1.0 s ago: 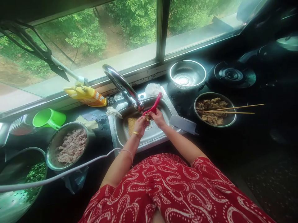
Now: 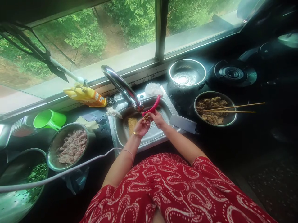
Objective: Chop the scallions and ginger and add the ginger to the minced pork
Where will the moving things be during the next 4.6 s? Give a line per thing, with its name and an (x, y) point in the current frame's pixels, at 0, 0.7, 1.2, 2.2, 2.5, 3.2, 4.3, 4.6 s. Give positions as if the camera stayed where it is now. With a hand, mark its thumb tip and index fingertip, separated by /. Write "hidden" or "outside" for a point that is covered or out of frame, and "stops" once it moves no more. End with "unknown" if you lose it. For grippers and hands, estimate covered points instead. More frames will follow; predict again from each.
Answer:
red-handled peeler: (154, 107) (155, 106) (154, 106) (154, 107) (156, 108) (146, 109) stops
piece of ginger: (147, 117) (148, 116) (148, 116) (147, 117) (144, 118) (133, 122) (135, 126) (139, 122)
left hand: (146, 117)/(147, 118) (147, 117)/(147, 117) (147, 118)/(147, 117) (144, 118)/(146, 117) (141, 119)/(144, 117) (131, 119)/(132, 119) (135, 123)/(136, 124) (143, 121)/(142, 123)
right hand: (147, 112)/(148, 111) (149, 109)/(151, 109) (147, 110)/(149, 111) (149, 110)/(150, 111) (150, 110)/(152, 110) (142, 116)/(142, 116) (140, 116)/(141, 114) (143, 117)/(143, 116)

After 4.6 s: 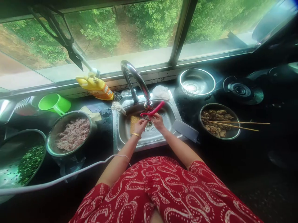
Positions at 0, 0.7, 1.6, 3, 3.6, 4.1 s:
red-handled peeler: (155, 111) (148, 107) (146, 87) (149, 85) stops
piece of ginger: (144, 121) (146, 119) (148, 120) (154, 116) (155, 114) (153, 116)
left hand: (148, 120)/(146, 122) (149, 118)/(147, 120) (148, 119)/(148, 117) (154, 115)/(152, 118) (155, 117)/(155, 115) (153, 116)/(153, 113)
right hand: (149, 116)/(148, 116) (146, 112)/(146, 113) (146, 101)/(146, 103) (158, 114)/(156, 114) (157, 113)/(156, 113) (190, 137)/(188, 129)

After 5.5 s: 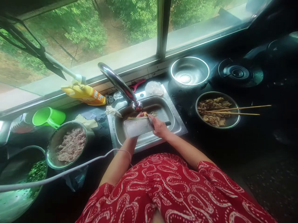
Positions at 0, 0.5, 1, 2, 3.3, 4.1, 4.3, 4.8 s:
piece of ginger: hidden hidden hidden (135, 122) (137, 119) (145, 114) (146, 114) (148, 113)
cleaver with black handle: (140, 126) (139, 123) (137, 119) (138, 116) (143, 116) (149, 112) (149, 111) (150, 129)
right hand: (154, 129)/(148, 115) (152, 128)/(147, 115) (149, 127)/(144, 116) (140, 127)/(142, 127) (150, 122)/(146, 116) (158, 121)/(153, 114) (158, 121)/(153, 114) (161, 127)/(154, 118)

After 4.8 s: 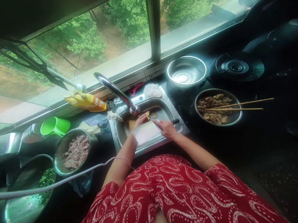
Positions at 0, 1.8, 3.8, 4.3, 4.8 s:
cleaver with black handle: (149, 131) (142, 118) (138, 132) (136, 131) (141, 125)
left hand: (148, 115)/(149, 111) (143, 119)/(144, 118) unknown
right hand: (162, 128)/(153, 120) (154, 123)/(148, 113) (151, 127)/(144, 119) (150, 124)/(143, 117) (154, 127)/(144, 119)

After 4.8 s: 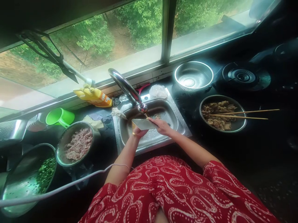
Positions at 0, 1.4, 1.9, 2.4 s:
cleaver with black handle: (145, 124) (148, 127) (146, 117) (151, 116)
left hand: (144, 119)/(146, 118) (146, 122)/(149, 118) (148, 121)/(151, 124) (144, 117)/(145, 118)
right hand: (158, 127)/(148, 118) (162, 127)/(154, 119) (157, 125)/(155, 127) (160, 121)/(157, 116)

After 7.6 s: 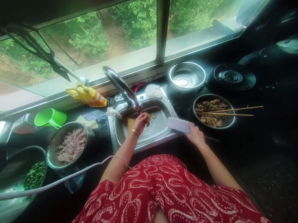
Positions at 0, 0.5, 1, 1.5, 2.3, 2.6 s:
right hand: (185, 132)/(189, 122) (165, 121)/(163, 118) (149, 118)/(146, 118) stops

